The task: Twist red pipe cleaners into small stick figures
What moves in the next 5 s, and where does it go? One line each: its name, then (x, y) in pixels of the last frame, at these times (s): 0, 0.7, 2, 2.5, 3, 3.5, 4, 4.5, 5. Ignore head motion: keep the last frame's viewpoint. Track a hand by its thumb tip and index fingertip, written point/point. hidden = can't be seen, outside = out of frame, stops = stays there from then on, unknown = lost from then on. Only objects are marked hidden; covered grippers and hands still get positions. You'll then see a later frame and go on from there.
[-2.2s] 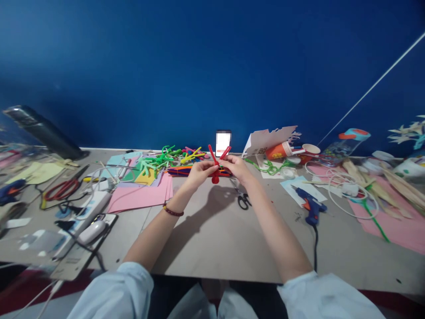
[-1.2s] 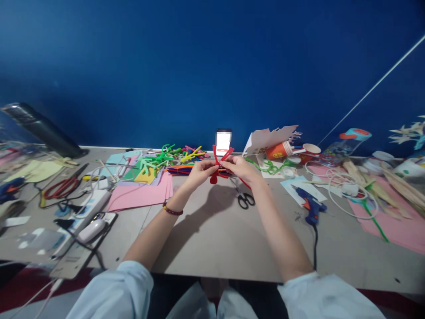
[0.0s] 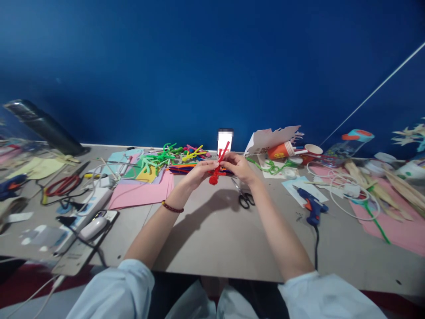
red pipe cleaner stick figure: (218, 165) (219, 163) (217, 160) (217, 160) (217, 159) (218, 160) (216, 161) (217, 162) (222, 173)
left hand: (219, 165)/(218, 168) (224, 164)/(222, 166) (217, 158)/(218, 160) (216, 159)/(218, 161) (218, 158)/(219, 161) (218, 159)/(220, 160) (217, 158)/(214, 165) (217, 158)/(215, 164) (225, 174)/(221, 178)
right hand: (220, 163)/(220, 162) (220, 159)/(220, 159) (220, 159)/(220, 158) (220, 158)/(219, 158) (221, 157)/(222, 158) (221, 158)/(221, 158) (218, 160)/(219, 159) (222, 160)/(221, 159) (228, 171)/(227, 171)

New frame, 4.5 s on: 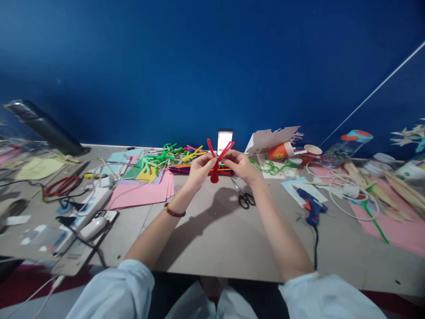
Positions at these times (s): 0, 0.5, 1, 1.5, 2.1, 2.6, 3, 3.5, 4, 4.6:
red pipe cleaner stick figure: (216, 162) (222, 174) (227, 179) (220, 180) (214, 185) (213, 188) (217, 191) (219, 191) (222, 185) (222, 184)
left hand: (217, 158)/(215, 164) (225, 174)/(221, 178) (223, 183)/(222, 186) (214, 185)/(217, 185) (218, 181)/(215, 185) (216, 182)/(217, 187) (220, 185)/(221, 191) (220, 185)/(221, 191) (228, 196)/(225, 182) (218, 188)/(220, 187)
right hand: (222, 160)/(221, 159) (228, 171)/(227, 171) (229, 180)/(231, 182) (223, 182)/(219, 181) (220, 184)/(221, 184) (219, 183)/(218, 182) (223, 187)/(221, 186) (223, 185)/(222, 187) (226, 178)/(226, 182) (223, 184)/(221, 188)

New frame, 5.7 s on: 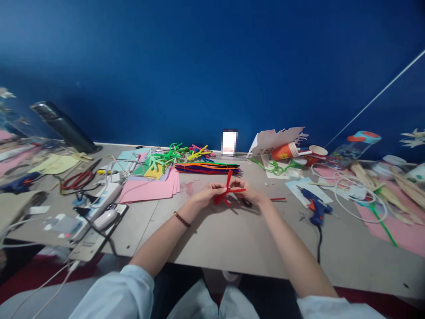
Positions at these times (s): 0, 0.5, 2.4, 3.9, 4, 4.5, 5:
left hand: (227, 191)/(227, 192) (226, 190)/(225, 195) (225, 186)/(226, 189) (226, 185)/(224, 186) (226, 186)/(225, 187) (227, 194)/(226, 196) (214, 174)/(220, 177)
right hand: (230, 190)/(230, 188) (227, 189)/(226, 191) (227, 184)/(225, 185) (226, 183)/(224, 183) (225, 182)/(225, 184) (230, 191)/(228, 191) (231, 179)/(233, 180)

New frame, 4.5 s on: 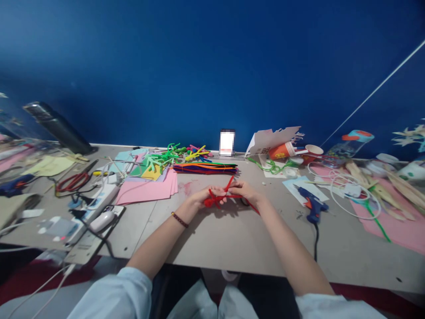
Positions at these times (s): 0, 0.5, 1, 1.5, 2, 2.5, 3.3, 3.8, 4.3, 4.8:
red pipe cleaner stick figure: (222, 195) (222, 184) (226, 183) (222, 181) (220, 187) (221, 186) (220, 180) (222, 187) (222, 185) (223, 180)
left hand: (225, 194)/(224, 196) (212, 174)/(218, 177) (221, 185)/(224, 183) (221, 184)/(222, 185) (223, 184)/(221, 188) (218, 176)/(217, 176) (220, 182)/(222, 181) (226, 185)/(224, 188) (223, 180)/(225, 180) (222, 183)/(222, 183)
right hand: (228, 191)/(226, 191) (229, 178)/(231, 179) (227, 179)/(230, 183) (223, 184)/(226, 184) (225, 184)/(226, 185) (227, 179)/(232, 182) (222, 182)/(224, 183) (226, 184)/(224, 183) (227, 180)/(228, 181) (224, 182)/(223, 183)

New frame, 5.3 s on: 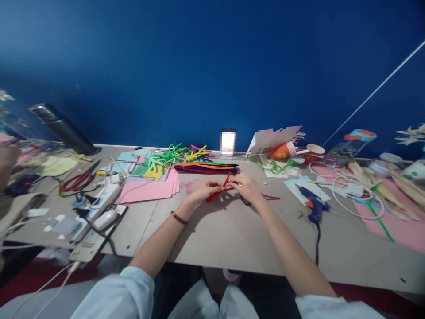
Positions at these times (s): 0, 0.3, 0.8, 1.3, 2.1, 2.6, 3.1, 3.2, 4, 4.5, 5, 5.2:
left hand: (226, 188)/(225, 191) (226, 191)/(225, 194) (223, 194)/(223, 196) (210, 170)/(219, 173) (219, 185)/(222, 184) (223, 181)/(222, 182) (223, 184)/(223, 188) (224, 183)/(222, 186) (221, 183)/(223, 183) (227, 183)/(225, 186) (227, 188)/(226, 190) (227, 189)/(226, 191)
right hand: (228, 182)/(227, 185) (229, 190)/(228, 192) (225, 191)/(221, 189) (230, 178)/(231, 180) (224, 180)/(226, 184) (225, 180)/(224, 180) (226, 182)/(225, 184) (226, 181)/(226, 184) (224, 179)/(227, 184) (226, 182)/(225, 182) (227, 185)/(228, 187) (228, 186)/(228, 189)

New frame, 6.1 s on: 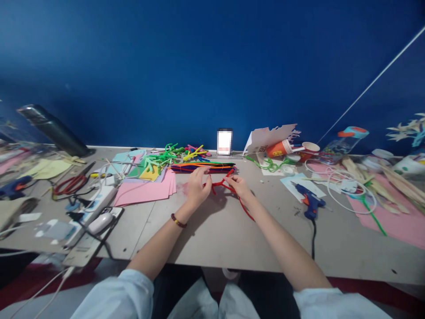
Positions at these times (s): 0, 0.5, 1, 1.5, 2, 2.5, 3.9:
left hand: (210, 177)/(212, 169) (217, 184)/(221, 183) (220, 182)/(219, 184) (221, 183)/(221, 188) (219, 182)/(220, 175) (219, 183)/(223, 182) (221, 181)/(220, 185)

